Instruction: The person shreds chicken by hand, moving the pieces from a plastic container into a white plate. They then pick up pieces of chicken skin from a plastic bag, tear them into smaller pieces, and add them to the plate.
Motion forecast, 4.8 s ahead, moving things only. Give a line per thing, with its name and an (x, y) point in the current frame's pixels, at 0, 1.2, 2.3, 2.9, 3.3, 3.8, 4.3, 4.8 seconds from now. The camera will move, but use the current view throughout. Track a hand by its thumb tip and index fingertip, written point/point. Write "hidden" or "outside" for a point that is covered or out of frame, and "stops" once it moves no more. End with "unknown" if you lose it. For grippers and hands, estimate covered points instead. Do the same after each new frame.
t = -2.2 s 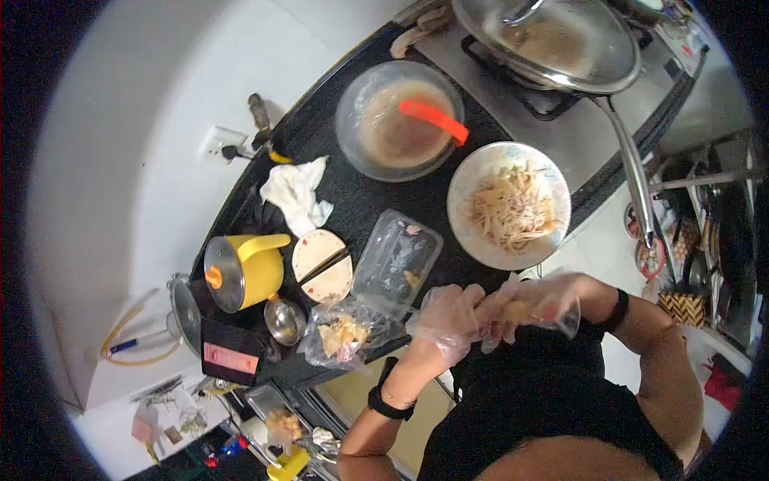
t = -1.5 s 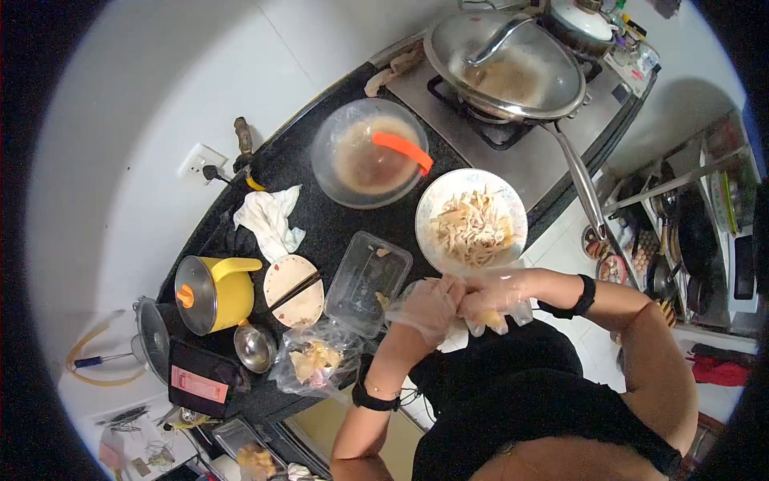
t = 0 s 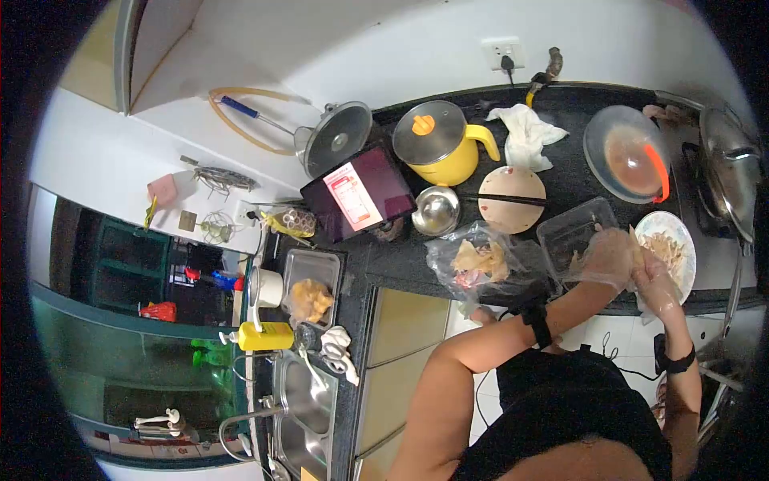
piece of cooked chicken: (636, 253) (580, 268) (556, 259) (558, 247) (555, 244) (572, 256) (574, 271) (554, 267)
left hand: (627, 260)/(619, 247) (573, 260)/(566, 240) (550, 265)/(544, 257) (566, 251)/(556, 233) (572, 247)/(567, 245) (578, 265)/(590, 262) (585, 290)/(593, 281) (548, 243)/(557, 264)
right hand: (634, 268)/(628, 247) (573, 270)/(573, 271) (544, 266)/(543, 275) (555, 265)/(556, 256) (556, 268)/(559, 250) (591, 260)/(591, 256) (601, 275)/(603, 273) (580, 276)/(580, 265)

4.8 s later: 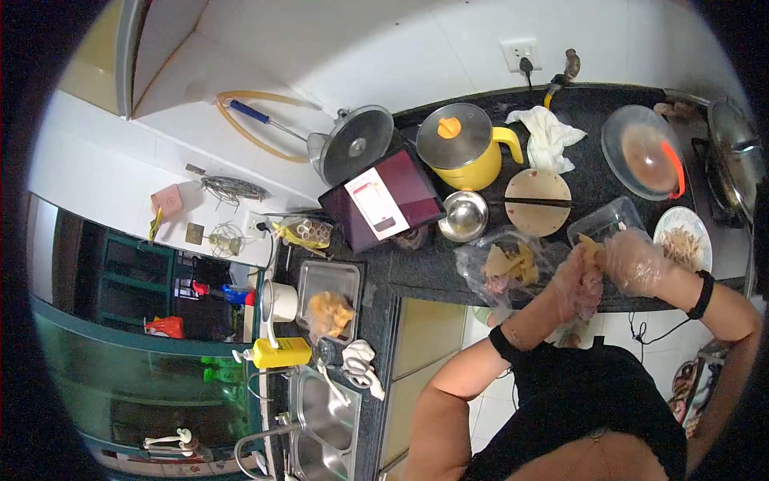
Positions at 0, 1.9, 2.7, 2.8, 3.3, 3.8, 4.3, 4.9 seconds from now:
piece of cooked chicken: (590, 267) (576, 262) (666, 249) (663, 252) (637, 240) (608, 237) (593, 243) (650, 252)
left hand: (583, 244)/(594, 264) (578, 250)/(599, 246) (660, 252)/(659, 234) (667, 257)/(653, 228) (648, 236)/(642, 247) (613, 227)/(626, 243) (604, 244)/(606, 241) (654, 263)/(651, 250)
right hand: (615, 275)/(614, 264) (587, 260)/(579, 259) (673, 263)/(669, 256) (671, 272)/(668, 262) (658, 248)/(649, 247) (664, 225)/(654, 232) (698, 214)/(694, 213) (669, 230)/(658, 226)

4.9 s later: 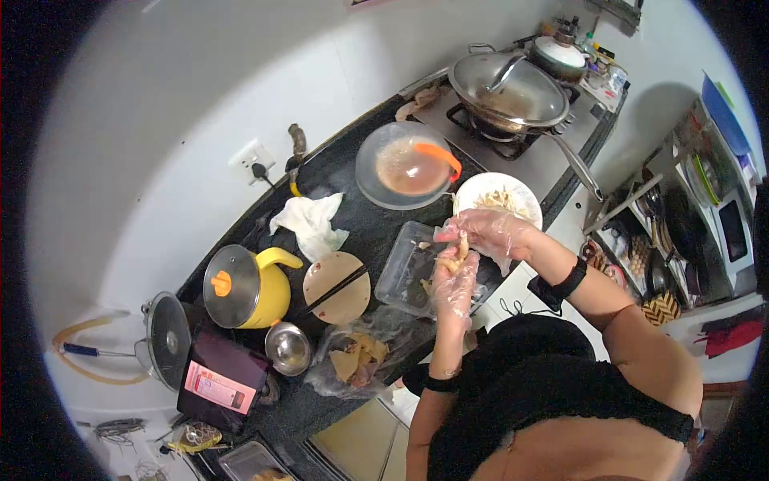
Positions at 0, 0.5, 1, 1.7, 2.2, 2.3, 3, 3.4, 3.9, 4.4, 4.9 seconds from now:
piece of cooked chicken: (458, 254) (476, 248) (433, 269) (428, 295) (394, 290) (389, 290) (400, 273) (423, 257) (439, 251) (450, 246) (451, 246)
left hand: (470, 256)/(459, 248) (483, 245)/(469, 240) (434, 258)/(460, 267) (430, 318)/(405, 293) (392, 277)/(394, 271) (395, 282)/(390, 281) (412, 265)/(404, 261) (417, 248)/(426, 247) (432, 241)/(433, 238) (435, 235)/(435, 233) (450, 236)/(437, 235)
right hand: (459, 226)/(448, 229) (507, 201)/(500, 200) (454, 272)/(425, 266) (461, 266)/(440, 266) (406, 298)/(400, 286) (410, 299)/(406, 289) (420, 265)/(413, 261) (443, 263)/(429, 248) (436, 255)/(432, 248) (452, 251)/(458, 247) (458, 243)/(456, 237)

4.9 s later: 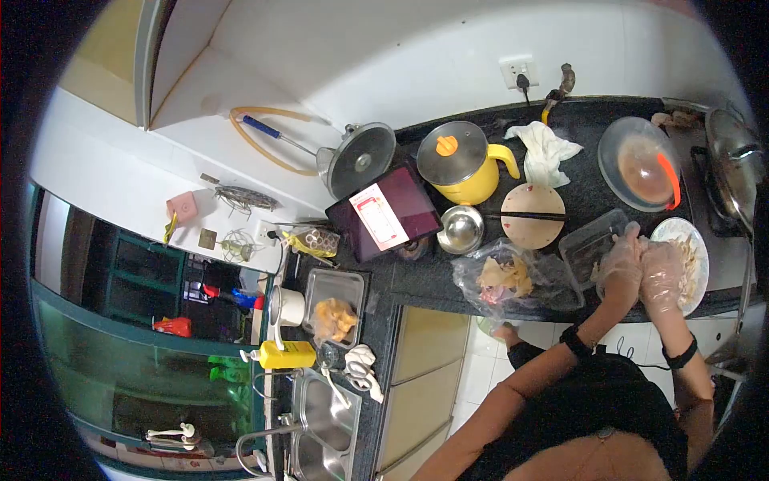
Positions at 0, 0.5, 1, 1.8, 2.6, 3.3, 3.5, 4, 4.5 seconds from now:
piece of cooked chicken: (637, 255) (634, 271) (639, 272) (632, 322) (647, 270) (637, 273) (645, 258) (667, 284) (657, 277)
left hand: (642, 246)/(634, 238) (634, 247)/(626, 233) (647, 260)/(643, 258) (642, 296)/(648, 303) (646, 270)/(636, 242) (632, 248)/(635, 247) (651, 248)/(643, 230) (668, 288)/(669, 253) (656, 286)/(654, 262)
right hand: (643, 257)/(644, 252) (639, 281)/(642, 269) (638, 276)/(638, 264) (651, 318)/(656, 309) (648, 292)/(648, 290) (650, 282)/(651, 273) (652, 291)/(656, 290) (656, 304)/(651, 308) (662, 293)/(658, 292)

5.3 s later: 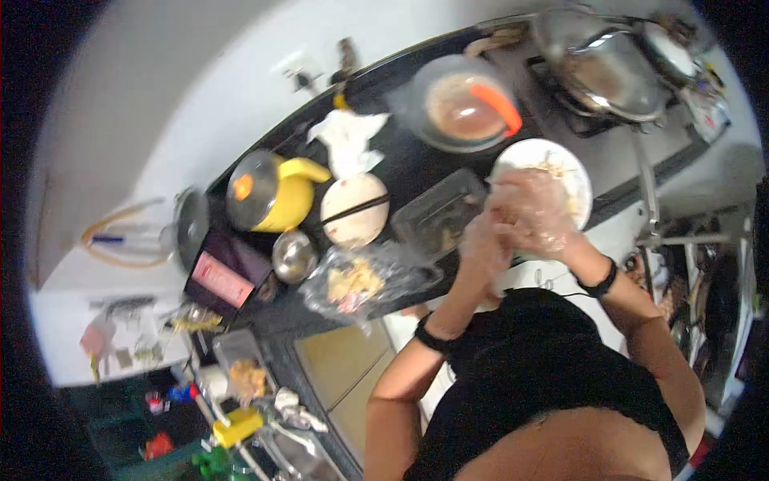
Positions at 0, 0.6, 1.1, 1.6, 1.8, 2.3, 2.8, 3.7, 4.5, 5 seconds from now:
piece of cooked chicken: (499, 219) (517, 217) (505, 186) (523, 238) (522, 218) (533, 231) (546, 254) (533, 217) (504, 199) (522, 220)
left hand: (517, 233)/(515, 211) (528, 227)/(517, 209) (510, 183)/(519, 184) (537, 259)/(539, 240) (533, 224)/(522, 222) (534, 219)/(519, 204) (565, 249)/(565, 231) (523, 217)/(525, 206) (506, 214)/(506, 220) (520, 229)/(516, 215)
right hand: (499, 221)/(505, 201) (538, 219)/(522, 201) (541, 224)/(537, 212) (545, 268)/(543, 263) (536, 263)/(538, 262) (536, 246)/(532, 248) (546, 245)/(549, 246) (552, 215)/(568, 236) (581, 191)/(571, 176) (547, 215)/(526, 186)

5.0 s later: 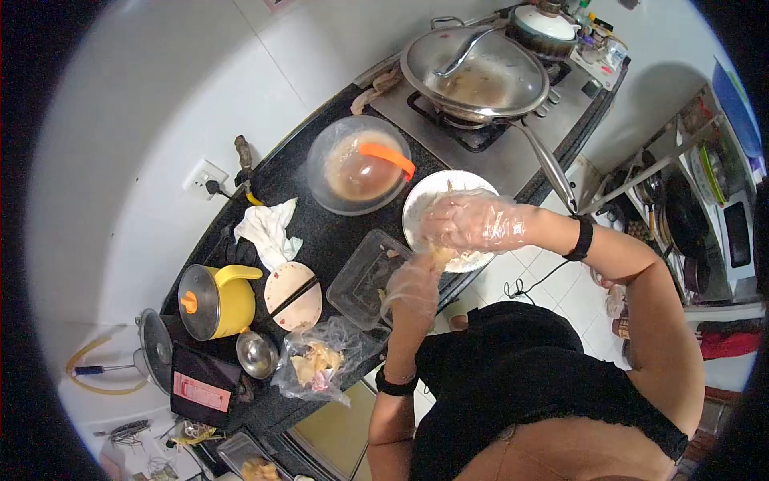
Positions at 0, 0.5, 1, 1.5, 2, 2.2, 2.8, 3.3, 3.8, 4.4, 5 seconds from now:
piece of cooked chicken: (437, 259) (431, 253) (444, 259) (437, 282) (436, 291) (436, 294) (449, 295) (449, 277) (460, 269) (459, 266) (448, 258)
left hand: (437, 268)/(430, 255) (437, 265)/(435, 254) (436, 259)/(445, 252) (450, 276)/(442, 281) (448, 284)/(439, 281) (456, 290)/(445, 283) (473, 296)/(461, 278) (461, 277)/(452, 264) (451, 263)/(446, 253) (459, 287)/(456, 270) (446, 265)/(447, 253)
right hand: (456, 246)/(424, 229) (444, 263)/(440, 250) (452, 267)/(454, 258) (460, 312)/(458, 311) (446, 317)/(451, 323) (454, 313)/(442, 302) (458, 323)/(442, 309) (455, 304)/(446, 296) (450, 289)/(446, 281) (443, 282)/(441, 266) (438, 271)/(435, 263)

